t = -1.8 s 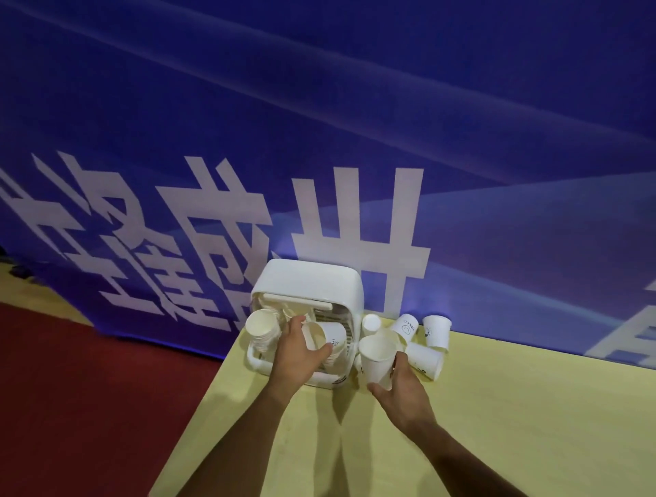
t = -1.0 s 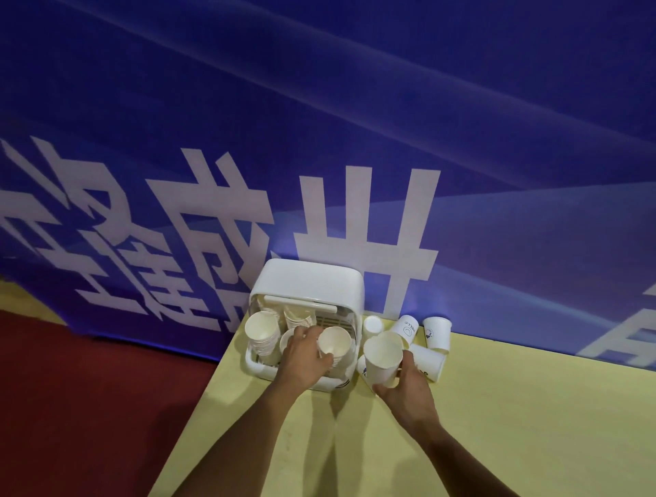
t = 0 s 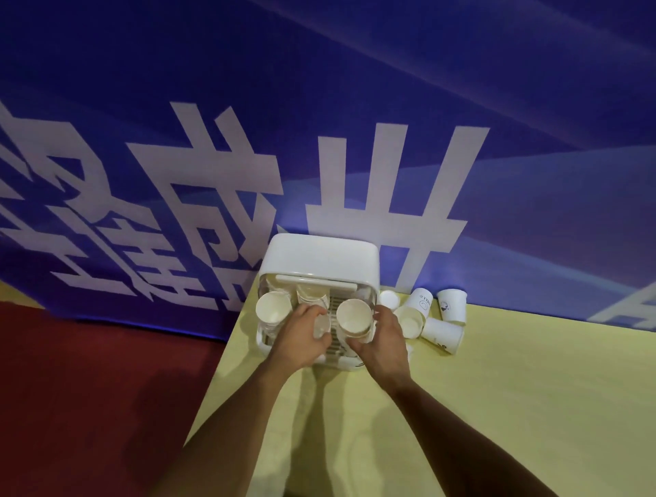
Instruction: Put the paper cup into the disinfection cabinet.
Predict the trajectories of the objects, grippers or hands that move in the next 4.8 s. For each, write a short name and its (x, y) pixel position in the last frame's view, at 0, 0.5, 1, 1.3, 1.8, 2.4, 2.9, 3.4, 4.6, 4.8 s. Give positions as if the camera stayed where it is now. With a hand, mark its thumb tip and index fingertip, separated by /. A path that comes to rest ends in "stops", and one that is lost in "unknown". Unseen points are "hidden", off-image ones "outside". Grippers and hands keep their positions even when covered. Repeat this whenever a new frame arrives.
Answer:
white paper cup: (354, 318) (353, 322) (348, 309) (349, 300) stops
paper cup with blue logo: (408, 350) (408, 350) (408, 350) (408, 350) (408, 350) (408, 350) (405, 346) (408, 345) (362, 326) (362, 330)
stack of white paper cups: (352, 337) (351, 339) (347, 324) (348, 314) stops
left hand: (327, 333)/(326, 310) (321, 345)/(318, 326) (308, 345)/(307, 330) (305, 339)/(306, 325) (314, 340)/(315, 326) (387, 365)/(388, 347) (388, 361)/(402, 343) (391, 355)/(406, 334) (369, 342)/(345, 322) (368, 344)/(346, 327)
right hand: (346, 335)/(371, 311) (339, 334)/(367, 322) (333, 320)/(365, 300) (335, 307)/(364, 293) (347, 323)/(367, 307) (421, 350)/(435, 336) (412, 339)/(421, 308) (410, 330)/(422, 305) (402, 335)/(419, 314) (405, 335)/(423, 312)

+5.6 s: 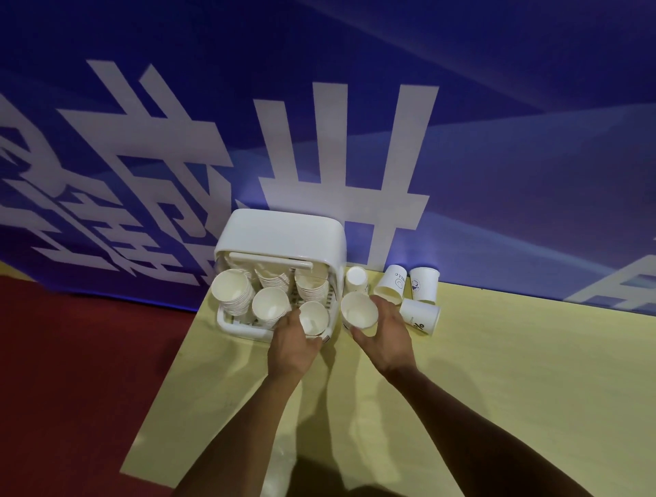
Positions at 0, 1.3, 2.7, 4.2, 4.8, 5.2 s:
white paper cup: (359, 312) (310, 316) (308, 317) (308, 317) hidden hidden
paper cup with percent sign: (420, 316) (420, 316) (414, 314) (322, 347) (292, 356) (288, 360)
paper cup with dark emblem: (424, 284) (424, 284) (424, 284) (356, 308) (308, 307) (306, 315)
left hand: (319, 337)/(299, 310) (298, 350)/(300, 319) (415, 328)/(410, 303) (318, 376)/(314, 343) (278, 380)/(282, 346) (277, 386)/(278, 350)
right hand: (350, 322)/(368, 299) (311, 326)/(320, 303) (438, 299)/(450, 295) (352, 332)/(366, 311) (300, 325)/(314, 298) (305, 333)/(322, 302)

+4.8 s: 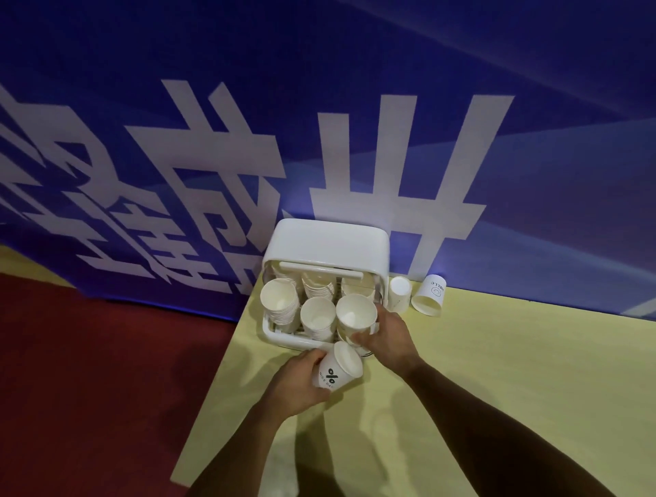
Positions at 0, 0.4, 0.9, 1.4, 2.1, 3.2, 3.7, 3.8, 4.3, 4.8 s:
paper cup with percent sign: (338, 367) (335, 372) (353, 345) (357, 312) (349, 320) stops
paper cup with blue logo: (399, 293) (399, 293) (399, 293) (399, 293) (399, 293) hidden hidden hidden (427, 310) (395, 341)
HELLO smiley paper cup: (429, 294) (429, 294) (429, 294) (429, 294) (429, 294) (429, 294) (431, 291) (432, 293) (447, 314) (420, 331)
left hand: (330, 392)/(331, 356) (328, 398)/(326, 361) (357, 382)/(349, 342) (338, 364)/(332, 347) (356, 369)/(353, 360) (427, 303)/(429, 285) (407, 297)/(417, 279) (407, 298)/(418, 280) (426, 312)/(430, 295) (400, 349)/(398, 322)
right hand: (351, 336)/(362, 308) (355, 344)/(370, 313) (351, 353)/(360, 337) (347, 329)/(364, 299) (386, 347)/(396, 320) (445, 314)/(458, 308) (424, 292)/(438, 300) (425, 294)/(440, 300) (448, 319)/(461, 325) (422, 344)/(430, 338)

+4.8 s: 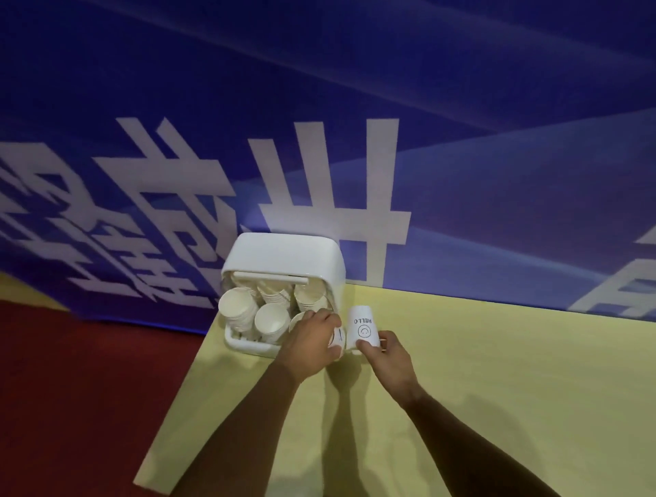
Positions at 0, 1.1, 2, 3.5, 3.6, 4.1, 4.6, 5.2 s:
paper cup with blue logo: (336, 339) (268, 347) (280, 338) (303, 320) stops
HELLO smiley paper cup: (363, 330) (314, 325) hidden hidden hidden hidden hidden hidden
left hand: (338, 346)/(339, 322) (267, 364)/(254, 344) (276, 366)/(274, 339) (284, 328)/(269, 311) (285, 326)/(268, 310) (266, 333)/(260, 332) (250, 323)/(232, 309) (258, 322)/(238, 302)
right hand: (360, 341)/(371, 336) (296, 330)/(324, 308) (268, 336)/(298, 317) (290, 329)/(319, 310) (289, 325)/(318, 307) (297, 334)/(323, 315) (298, 340)/(324, 321) (292, 319)/(335, 306)

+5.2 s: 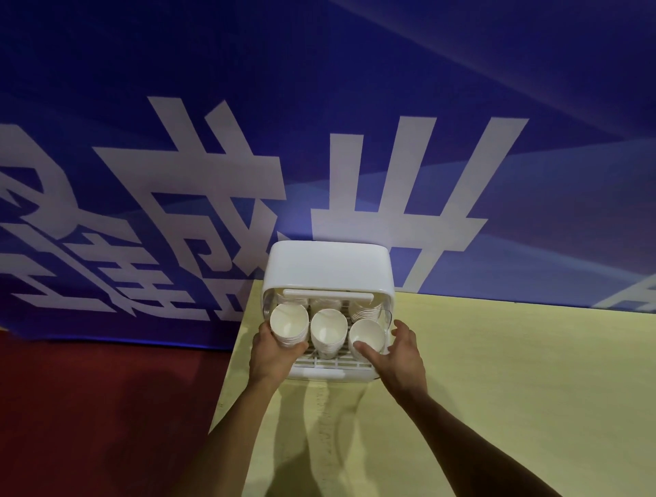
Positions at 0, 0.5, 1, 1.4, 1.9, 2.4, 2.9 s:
clear cabinet lid with white handle: (328, 294) (328, 295) (328, 313) (322, 333) (324, 353) (326, 368) (326, 375)
left hand: (309, 345)/(276, 322) (283, 312)/(262, 292) (278, 330)/(270, 312) (280, 341)/(271, 327) (291, 361)/(275, 337) (290, 371)/(270, 349) (292, 376)/(267, 352)
right hand: (358, 341)/(395, 321) (380, 303)/(383, 303) (374, 318)/(383, 318) (372, 330)/(381, 334) (374, 345)/(383, 346) (372, 355)/(383, 354) (370, 364)/(382, 363)

